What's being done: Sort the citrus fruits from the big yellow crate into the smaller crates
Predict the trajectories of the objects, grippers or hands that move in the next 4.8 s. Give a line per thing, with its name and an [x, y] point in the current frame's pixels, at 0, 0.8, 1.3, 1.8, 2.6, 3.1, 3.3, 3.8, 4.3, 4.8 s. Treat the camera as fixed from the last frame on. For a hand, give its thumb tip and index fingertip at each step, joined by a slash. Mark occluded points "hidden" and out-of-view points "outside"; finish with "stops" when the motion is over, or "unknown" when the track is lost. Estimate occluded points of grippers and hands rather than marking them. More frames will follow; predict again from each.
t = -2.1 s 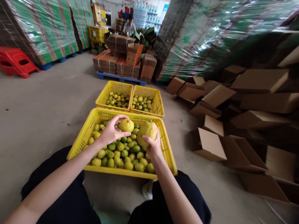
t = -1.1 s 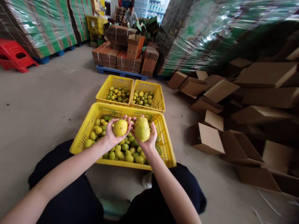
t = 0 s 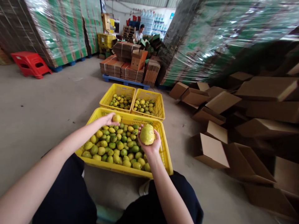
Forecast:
large bumpy yellow-green lemon: [147, 134] [127, 166] [150, 102] [142, 104] stops
mottled green-yellow lemon: hidden hidden hidden hidden [132, 125] [144, 140] [147, 137] [147, 135] [138, 131] [131, 126]
large pale yellow lemon: hidden hidden hidden hidden hidden hidden hidden hidden [119, 126] [111, 121]
left hand: [115, 106]/[119, 109] [107, 149]/[107, 146] [101, 147]/[102, 142] [100, 145]/[102, 139] [98, 142]/[99, 137] [106, 150]/[105, 151] [110, 149]/[107, 153] [110, 153]/[108, 151] [109, 126]/[117, 126] [118, 131]/[115, 117]
right hand: [152, 129]/[146, 124] [122, 157]/[117, 161] [148, 107]/[146, 108] [127, 142]/[127, 143] [132, 125]/[131, 122] [146, 131]/[145, 132] [149, 128]/[147, 129] [149, 126]/[146, 127] [143, 133]/[140, 125] [126, 133]/[133, 120]

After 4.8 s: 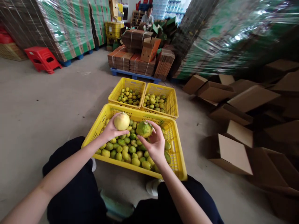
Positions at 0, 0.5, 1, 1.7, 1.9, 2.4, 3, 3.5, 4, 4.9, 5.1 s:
mottled green-yellow lemon: [144, 129] [143, 132] [140, 134] [142, 138] [144, 138] [145, 138] [147, 137] [143, 137] [137, 132] [130, 128] [130, 128]
large pale yellow lemon: [121, 121] [128, 130] [127, 126] [122, 129] [121, 131] [124, 132] [123, 131] [124, 132] [123, 134] [144, 132] [144, 132]
left hand: [130, 132]/[126, 117] [133, 139]/[132, 123] [132, 133]/[130, 121] [122, 120]/[126, 121] [122, 120]/[125, 122] [125, 122]/[125, 125] [122, 120]/[125, 122] [123, 122]/[128, 123] [123, 124]/[127, 126] [134, 138]/[132, 121] [134, 139]/[132, 122]
right hand: [138, 136]/[147, 122] [138, 137]/[145, 126] [134, 139]/[142, 127] [144, 129]/[142, 129] [144, 127]/[142, 129] [146, 127]/[145, 129] [150, 126]/[149, 128] [146, 127]/[143, 129] [132, 133]/[135, 127] [140, 136]/[144, 123] [140, 136]/[143, 123]

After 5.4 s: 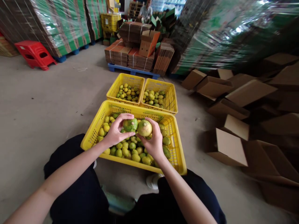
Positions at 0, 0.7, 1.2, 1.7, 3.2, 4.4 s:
mottled green-yellow lemon: [130, 125] [126, 128] [125, 124] [124, 126] [123, 129] [130, 129]
large pale yellow lemon: [144, 128] [143, 133] [143, 130] [144, 134] [143, 131] [149, 134]
left hand: [135, 135]/[134, 119] [126, 121]/[130, 126] [122, 118]/[129, 119] [124, 118]/[130, 120] [122, 123]/[125, 122] [132, 125]/[131, 121]
right hand: [140, 133]/[144, 119] [145, 123]/[139, 129] [148, 126]/[142, 125] [147, 123]/[144, 124] [146, 126]/[142, 125] [151, 127]/[146, 128]

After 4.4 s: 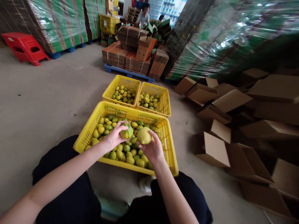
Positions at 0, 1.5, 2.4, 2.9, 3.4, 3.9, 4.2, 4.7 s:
mottled green-yellow lemon: [126, 131] [123, 134] [118, 144] hidden hidden hidden hidden hidden
large pale yellow lemon: [144, 136] [141, 138] [167, 143] [147, 143] [135, 158] hidden hidden hidden
left hand: [128, 127]/[127, 123] [124, 123]/[127, 127] [127, 144]/[124, 145] [122, 152]/[120, 151] unknown
right hand: [147, 129]/[142, 130] [146, 128]/[140, 129] [171, 133]/[164, 131] [151, 141]/[146, 129] [129, 151]/[133, 147] [142, 137]/[144, 138] [141, 144]/[141, 138] [140, 160]/[138, 147]

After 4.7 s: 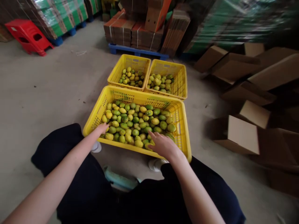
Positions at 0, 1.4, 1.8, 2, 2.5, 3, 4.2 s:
blemished yellow lemon: hidden [170, 127] [167, 122] [169, 120] [154, 116] [155, 111] [148, 117]
large green lemon: hidden hidden hidden [133, 122] [135, 103] [136, 113] [132, 115]
left hand: [105, 134]/[108, 129] [144, 119]/[145, 120] [144, 119]/[142, 120] [137, 125]/[133, 121] [136, 109]/[135, 106] [140, 124]/[138, 105] [134, 112]/[136, 110]
right hand: [149, 145]/[146, 132] [172, 114]/[165, 118] [169, 111]/[163, 114] [172, 109]/[166, 112] [154, 116]/[156, 106] [149, 119]/[157, 104] [153, 114]/[152, 112]

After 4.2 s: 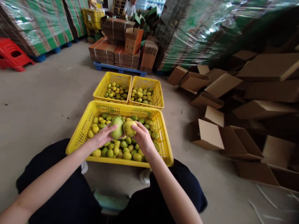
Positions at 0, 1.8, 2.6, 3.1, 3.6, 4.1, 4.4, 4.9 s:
blemished yellow lemon: [129, 128] hidden [118, 122] [120, 125] [120, 126] [120, 126] [116, 124] [111, 125]
large green lemon: [116, 128] [120, 137] [134, 128] [135, 127] [137, 125] [133, 129] [130, 131] [131, 134]
left hand: [118, 124]/[120, 123] [119, 127]/[121, 130] [122, 129]/[118, 116] [124, 134]/[121, 120] [122, 132]/[121, 118] [117, 121]/[121, 123] [112, 120]/[117, 119] [109, 116]/[116, 119]
right hand: [132, 125]/[132, 124] [113, 138]/[119, 127] [126, 133]/[135, 120] [131, 131]/[133, 119] [131, 129]/[141, 116] [135, 121]/[131, 124] [130, 126]/[130, 123] [132, 123]/[130, 126]

